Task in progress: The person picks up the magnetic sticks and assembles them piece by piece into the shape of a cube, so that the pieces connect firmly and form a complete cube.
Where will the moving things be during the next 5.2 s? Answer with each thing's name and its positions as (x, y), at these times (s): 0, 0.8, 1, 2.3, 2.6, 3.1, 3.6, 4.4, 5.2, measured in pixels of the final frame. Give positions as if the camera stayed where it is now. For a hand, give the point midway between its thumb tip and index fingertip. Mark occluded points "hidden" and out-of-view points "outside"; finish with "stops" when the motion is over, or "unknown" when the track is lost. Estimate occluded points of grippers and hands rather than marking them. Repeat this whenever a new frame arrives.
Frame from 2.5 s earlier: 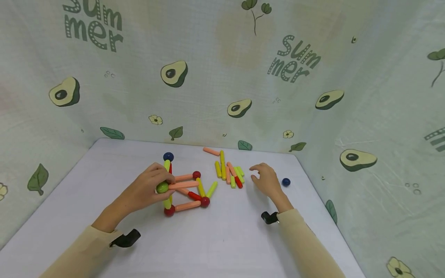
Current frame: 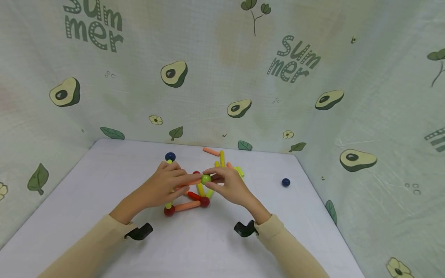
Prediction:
lime green magnetic stick: (210, 193) (210, 193) (211, 191) (225, 199) (222, 194) (212, 193) (206, 192) (205, 189) (200, 189)
left hand: (194, 186) (195, 184) (195, 184) (196, 185) (196, 184) (196, 184) (196, 185) (178, 187) (168, 184)
right hand: (204, 182) (224, 182) (214, 193) (223, 203) (221, 198) (209, 191) (205, 190) (204, 187) (199, 187)

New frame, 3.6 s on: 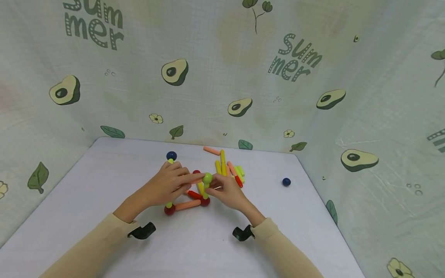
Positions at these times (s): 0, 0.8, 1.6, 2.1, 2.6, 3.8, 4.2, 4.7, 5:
short red magnetic stick: (238, 181) (238, 181) (238, 181) (238, 181) (239, 180) (240, 186) (214, 193) (182, 193) (175, 190)
left hand: (196, 184) (178, 186) (168, 183) (169, 182) (170, 181) (170, 181) (170, 182) (166, 183) (166, 183)
right hand: (205, 189) (204, 186) (199, 186) (229, 180) (238, 183) (239, 188) (214, 196) (181, 197) (175, 193)

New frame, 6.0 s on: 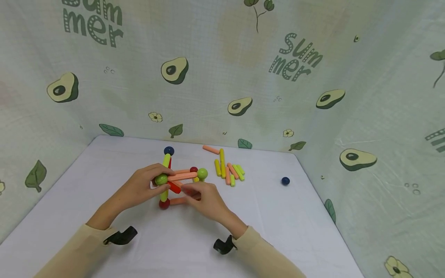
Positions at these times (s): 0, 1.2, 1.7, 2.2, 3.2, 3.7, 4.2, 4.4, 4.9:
lime green magnetic stick: (239, 173) (240, 174) (242, 175) (217, 192) (190, 196) (190, 192) stops
right hand: (182, 195) (243, 178) (245, 178) (220, 196) (192, 201) (189, 197) (191, 194) (198, 193) (200, 193)

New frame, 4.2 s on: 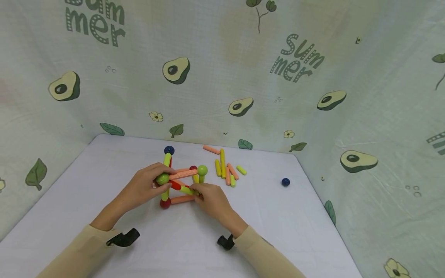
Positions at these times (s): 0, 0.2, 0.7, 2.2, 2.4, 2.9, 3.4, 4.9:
partly built magnetic cube frame: (181, 180) (182, 180) (182, 179) (179, 179) (178, 180) (183, 181) (186, 181) (191, 180)
green magnetic ball: (202, 170) (202, 170) (202, 171) (192, 178) (192, 179) (186, 187) (184, 186) (169, 185)
lime green magnetic stick: (202, 180) (201, 180) (201, 185) (191, 193) (190, 194) (184, 201) (182, 200) (174, 198)
lime green magnetic stick: (189, 191) (190, 191) (188, 191) (179, 195) (178, 197) (176, 201) (174, 199) hidden
left hand: (171, 182) (172, 181) (171, 180) (183, 181) (183, 182) (181, 186) (178, 185) (178, 189)
right hand: (191, 194) (198, 193) (200, 193) (196, 181) (196, 185) (202, 195) (204, 197) (204, 203)

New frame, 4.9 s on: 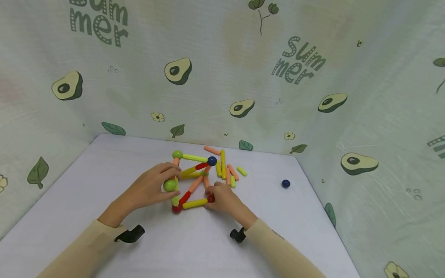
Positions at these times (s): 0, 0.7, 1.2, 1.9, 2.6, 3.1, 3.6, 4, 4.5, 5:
salmon pink magnetic stick: (234, 172) (234, 172) (234, 172) (234, 172) (234, 172) (234, 172) (234, 172) (232, 171) (242, 176) (222, 176)
right hand: (204, 204) (216, 170) (211, 159) (210, 154) (244, 168) (272, 176) (243, 175) (235, 176) (246, 179) (227, 181)

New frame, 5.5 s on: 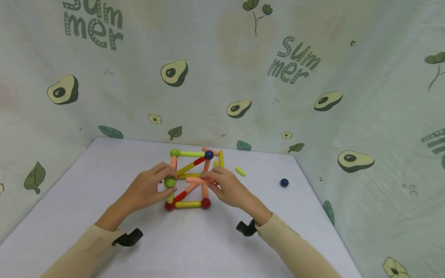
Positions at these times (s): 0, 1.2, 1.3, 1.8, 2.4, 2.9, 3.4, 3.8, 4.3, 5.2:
dark blue magnetic ball: (284, 182) (284, 182) (284, 182) (284, 183) (284, 183) (267, 183) (224, 181) (212, 180) stops
left hand: (174, 188) (181, 186) (181, 186) (181, 185) (181, 186) (182, 186) (182, 186) (183, 186) (200, 185) (200, 185)
right hand: (202, 186) (200, 183) (209, 180) (270, 175) (286, 185) (268, 184) (223, 183) (211, 184) (212, 182) (231, 179)

